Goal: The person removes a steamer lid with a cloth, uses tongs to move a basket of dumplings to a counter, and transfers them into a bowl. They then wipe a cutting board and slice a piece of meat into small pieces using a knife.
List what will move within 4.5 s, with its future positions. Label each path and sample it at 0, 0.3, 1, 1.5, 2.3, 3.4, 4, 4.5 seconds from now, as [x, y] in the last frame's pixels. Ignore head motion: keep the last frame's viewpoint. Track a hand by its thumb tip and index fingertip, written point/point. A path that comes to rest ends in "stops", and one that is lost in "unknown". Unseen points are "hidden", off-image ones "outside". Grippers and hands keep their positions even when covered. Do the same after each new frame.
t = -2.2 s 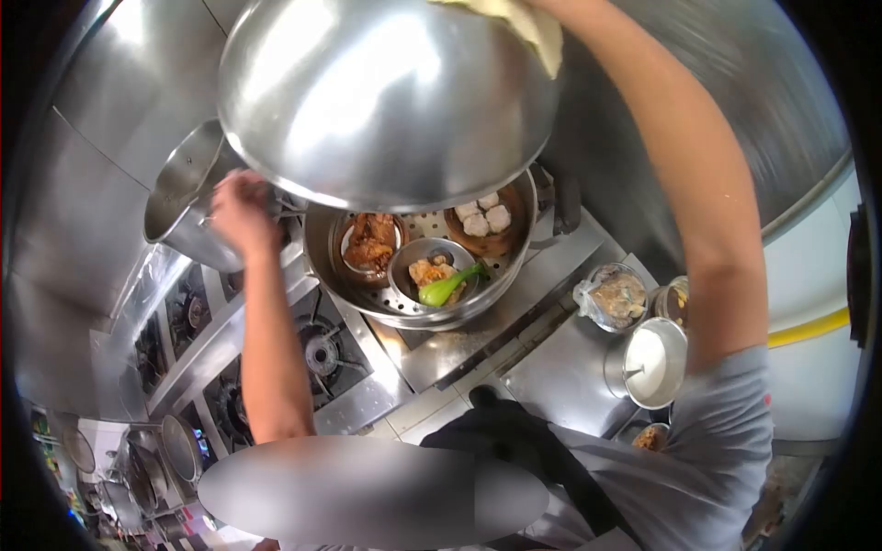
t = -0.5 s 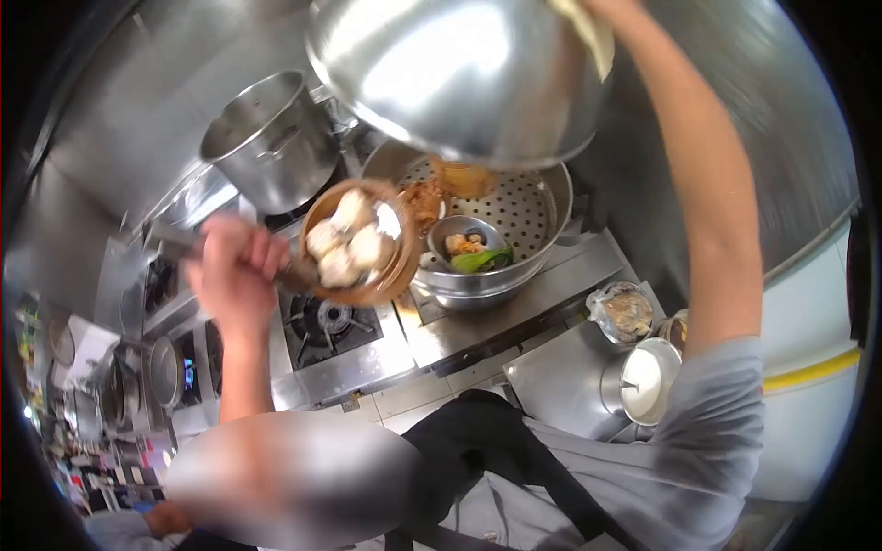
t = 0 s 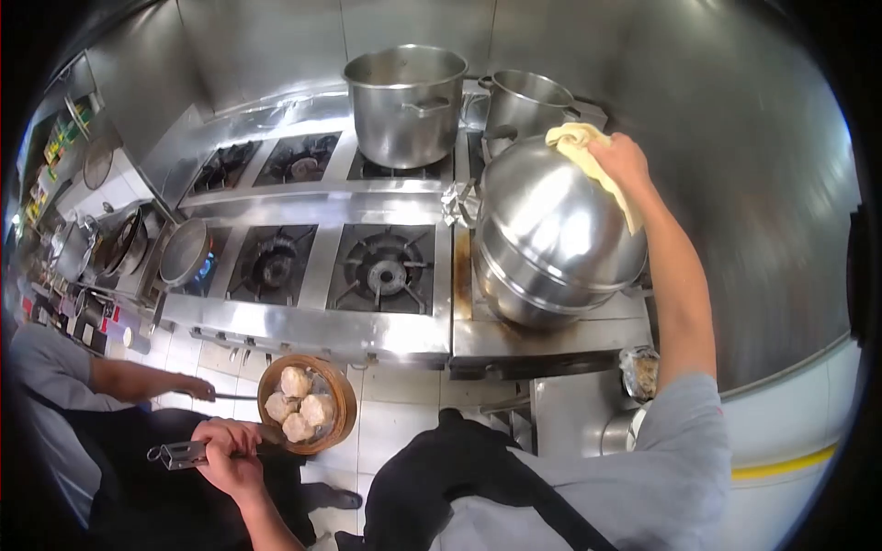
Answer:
domed steel steamer lid: [562, 218] [566, 216] [564, 214] [521, 267] [521, 267] [521, 267] hidden hidden
yellow cloth: [587, 156] [588, 158] [588, 158] [572, 209] [572, 209] hidden hidden hidden
metal tongs: [207, 449] [227, 487] [229, 491] [226, 504] outside outside hidden hidden
bamboo steamer basket: [306, 404] [315, 430] [315, 432] [279, 448] [276, 506] outside hidden hidden
cluster of dumplings: [298, 405] [307, 431] [309, 433] [276, 449] [272, 509] outside hidden hidden
left hand: [218, 433]/[225, 445] [233, 469]/[242, 481] [236, 472]/[247, 484] [236, 486]/[246, 495] [252, 549]/outside outside unknown
right hand: [591, 141]/[611, 138] [592, 143]/[613, 146] [589, 143]/[612, 149] [329, 399]/[318, 346] [294, 494]/[260, 443] [281, 466]/[260, 444] outside unknown

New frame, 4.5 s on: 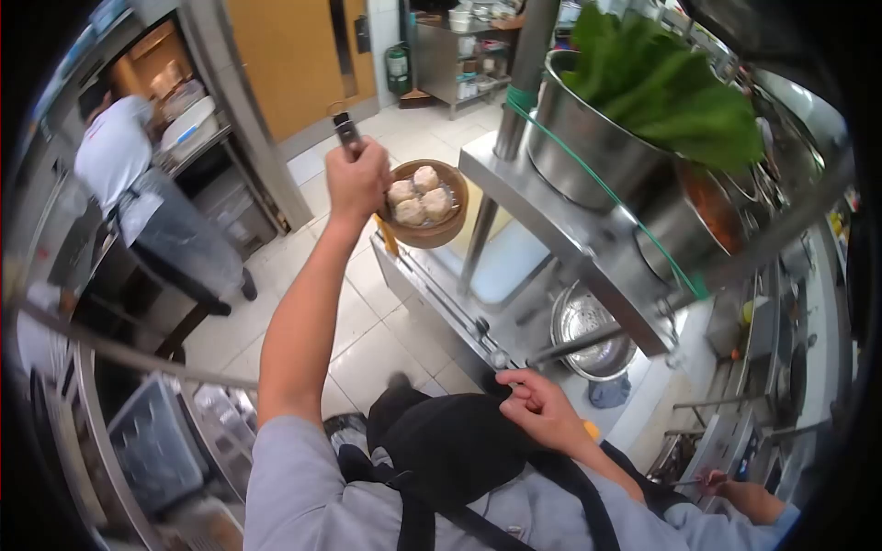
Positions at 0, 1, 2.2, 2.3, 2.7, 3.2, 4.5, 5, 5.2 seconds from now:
metal tongs: [354, 149] [458, 172] [464, 111] [460, 125] [476, 171] [495, 233] hidden [492, 241] [492, 241]
bamboo steamer basket: [423, 204] [458, 203] stops
cluster of dumplings: [419, 197] [458, 196] stops
white paper bowl: hidden hidden hidden hidden hidden hidden [646, 149] [554, 117] [500, 140]
small steel bowl: hidden hidden [648, 153] [648, 153] [648, 153] [648, 153] [632, 100] [597, 109] [594, 110]
left hand: [379, 146]/[378, 168] [451, 183]/[457, 173] [462, 119]/[466, 121] [451, 125]/[464, 122] [415, 143]/[410, 145] [466, 133]/[482, 132] [618, 92]/[620, 91] [586, 104]/[595, 100] [552, 116]/[564, 117]
right hand: [501, 407]/[497, 385] [467, 199]/[499, 219] [392, 212]/[406, 224] [392, 177]/[411, 190] [402, 163]/[420, 179] [468, 247]/[485, 261] [640, 162]/[641, 165] [529, 117]/[534, 118] [479, 136]/[481, 137]

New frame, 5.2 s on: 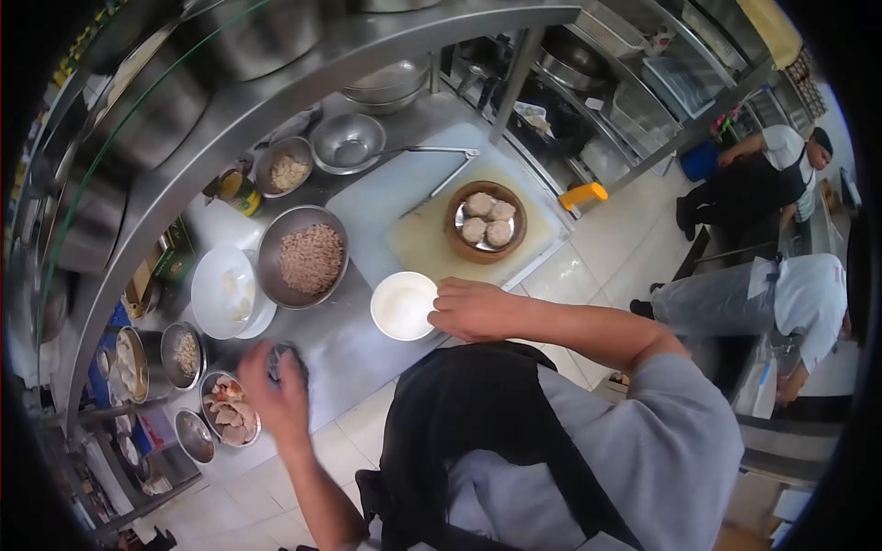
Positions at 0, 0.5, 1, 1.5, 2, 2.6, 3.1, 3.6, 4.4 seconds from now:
bamboo steamer basket: [485, 222] [485, 222] [485, 222] [485, 222] [487, 220] [493, 224] [476, 213] [460, 236] [376, 231]
cluster of dumplings: [488, 219] [488, 219] [488, 219] [488, 219] [488, 219] [488, 219] [474, 215] [459, 235] [391, 239]
white paper bowl: [407, 306] [447, 287] [450, 291] [450, 291] [450, 291] [450, 291] [450, 291] [450, 291] [458, 277]
left hand: [283, 361]/[263, 347] [428, 273]/[408, 256] [497, 259]/[482, 231] [460, 245]/[446, 225] [502, 262]/[483, 227] [432, 292]/[402, 266] [425, 235]/[394, 199] [439, 247]/[418, 224] [362, 251]/[323, 219]
right hand: [441, 328]/[439, 320] [499, 293]/[489, 270] [512, 257]/[511, 223] [512, 216]/[519, 212] [515, 216]/[520, 214] [515, 200]/[523, 197] [501, 181]/[506, 170] [488, 204]/[490, 194] [465, 253]/[480, 262]

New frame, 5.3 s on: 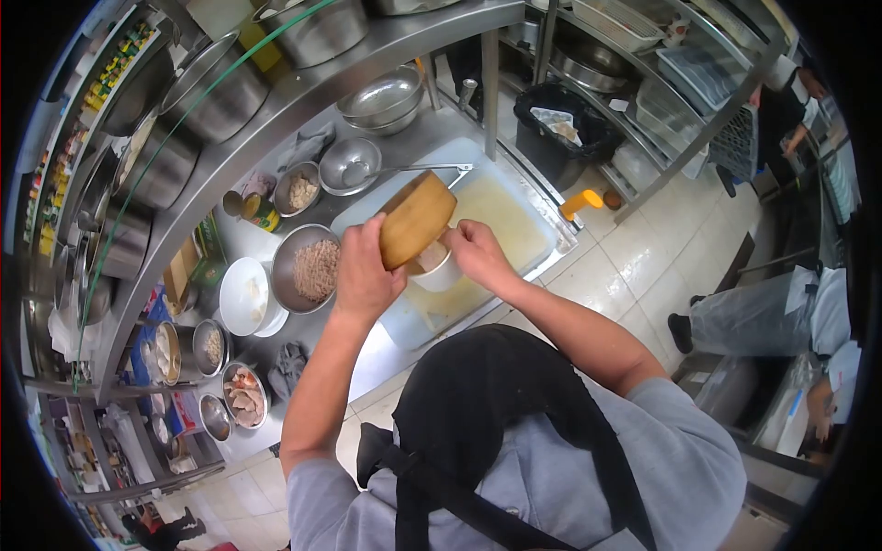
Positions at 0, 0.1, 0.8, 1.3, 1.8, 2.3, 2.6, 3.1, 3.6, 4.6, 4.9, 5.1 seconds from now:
bamboo steamer basket: [415, 220] [417, 219] [406, 204] [410, 206] [399, 199] [410, 208] [434, 207] [451, 193] [456, 200] [426, 237] [416, 209] [397, 216]
single dumpling: hidden hidden [408, 236] [414, 241] [406, 229] [413, 238] [430, 238] [426, 219] [436, 230] [430, 235] [429, 237] [414, 240]
left hand: [394, 258]/[384, 209] [396, 254]/[382, 205] [388, 223]/[358, 196] [398, 220]/[364, 201] [387, 210]/[350, 198] [375, 208]/[356, 204] [401, 202]/[385, 191] [442, 227]/[411, 201] [448, 228]/[418, 196] [411, 253]/[387, 226] [404, 222]/[376, 202] [386, 234]/[362, 221]
right hand: [448, 232]/[457, 250] [452, 235]/[461, 252] [466, 238]/[471, 231] [451, 232]/[456, 231] [474, 251]/[480, 249] [523, 124]/[531, 113] [453, 196]/[458, 174] [472, 191]/[487, 169] [472, 198]/[488, 170] [460, 247]/[444, 209] [441, 211]/[429, 159] [466, 170]/[472, 140]

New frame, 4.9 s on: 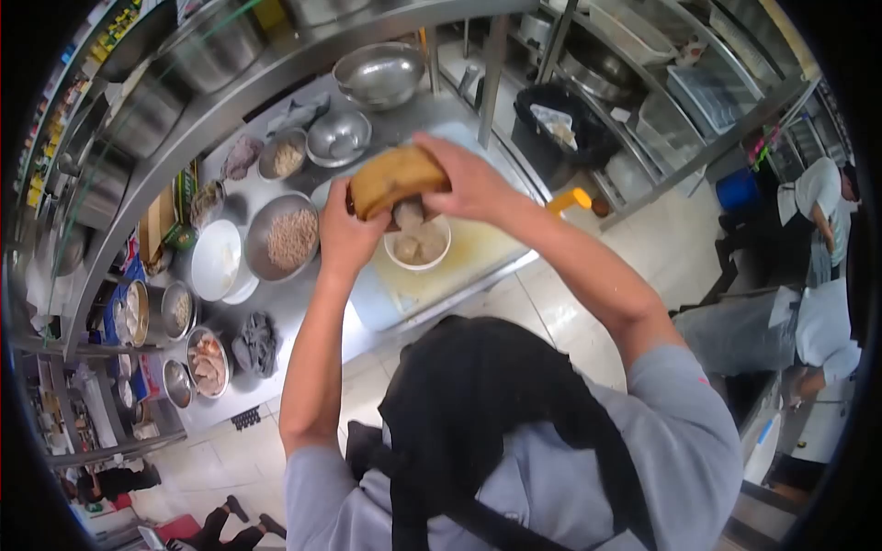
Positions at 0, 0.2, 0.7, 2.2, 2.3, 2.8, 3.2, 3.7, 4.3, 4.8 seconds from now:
metal tongs: [443, 150] [443, 150] [423, 140] [513, 211] [509, 212] [491, 188] [501, 166] [495, 163] [428, 298] [356, 493]
bamboo steamer basket: [398, 183] [379, 188] [342, 223] [465, 201] [465, 202] [468, 202] [474, 194] [478, 195] [478, 195] hidden
cluster of dumplings: [418, 247] [418, 247] [418, 247] [418, 247] [418, 247] [418, 247] [418, 247] [419, 243] [335, 451] outside
single dumpling: [408, 214] [393, 216] [356, 248] [455, 207] [456, 206] [461, 215] [451, 180] hidden hidden hidden
white paper bowl: [418, 242] [418, 242] [418, 242] [418, 242] [418, 242] [418, 242] [418, 242] [413, 241] [333, 447] outside
left hand: [385, 196]/[358, 172] [364, 206]/[342, 191] [321, 238]/[314, 230] [465, 179]/[456, 164] [464, 179]/[455, 163] [460, 179]/[454, 165] [446, 180]/[452, 159] [387, 248]/[378, 239] [330, 465]/[333, 468] outside
right hand: [424, 188]/[419, 134] [456, 151]/[466, 123] [446, 138]/[450, 134] [555, 236]/[549, 227] [552, 239]/[545, 229] [541, 209]/[537, 208] [551, 193]/[546, 195] [554, 188]/[552, 183] [473, 309]/[482, 303] [375, 485]/[376, 481]

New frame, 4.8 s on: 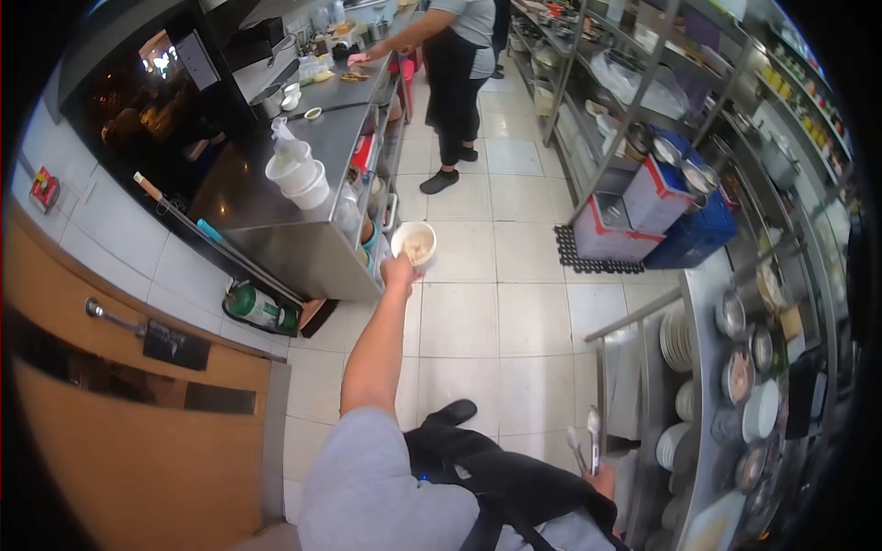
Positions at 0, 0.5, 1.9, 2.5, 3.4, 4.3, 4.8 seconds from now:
metal tongs: [587, 448] [567, 416] hidden outside hidden hidden hidden
cluster of dumplings: [415, 247] [325, 137] hidden hidden hidden hidden hidden
white paper bowl: [415, 245] [324, 139] hidden hidden hidden hidden hidden
left hand: [405, 251]/[409, 256] [386, 156]/[386, 163] [641, 540]/[648, 533] outside unknown
right hand: [589, 473]/[593, 476] [564, 441]/[569, 447] outside unknown

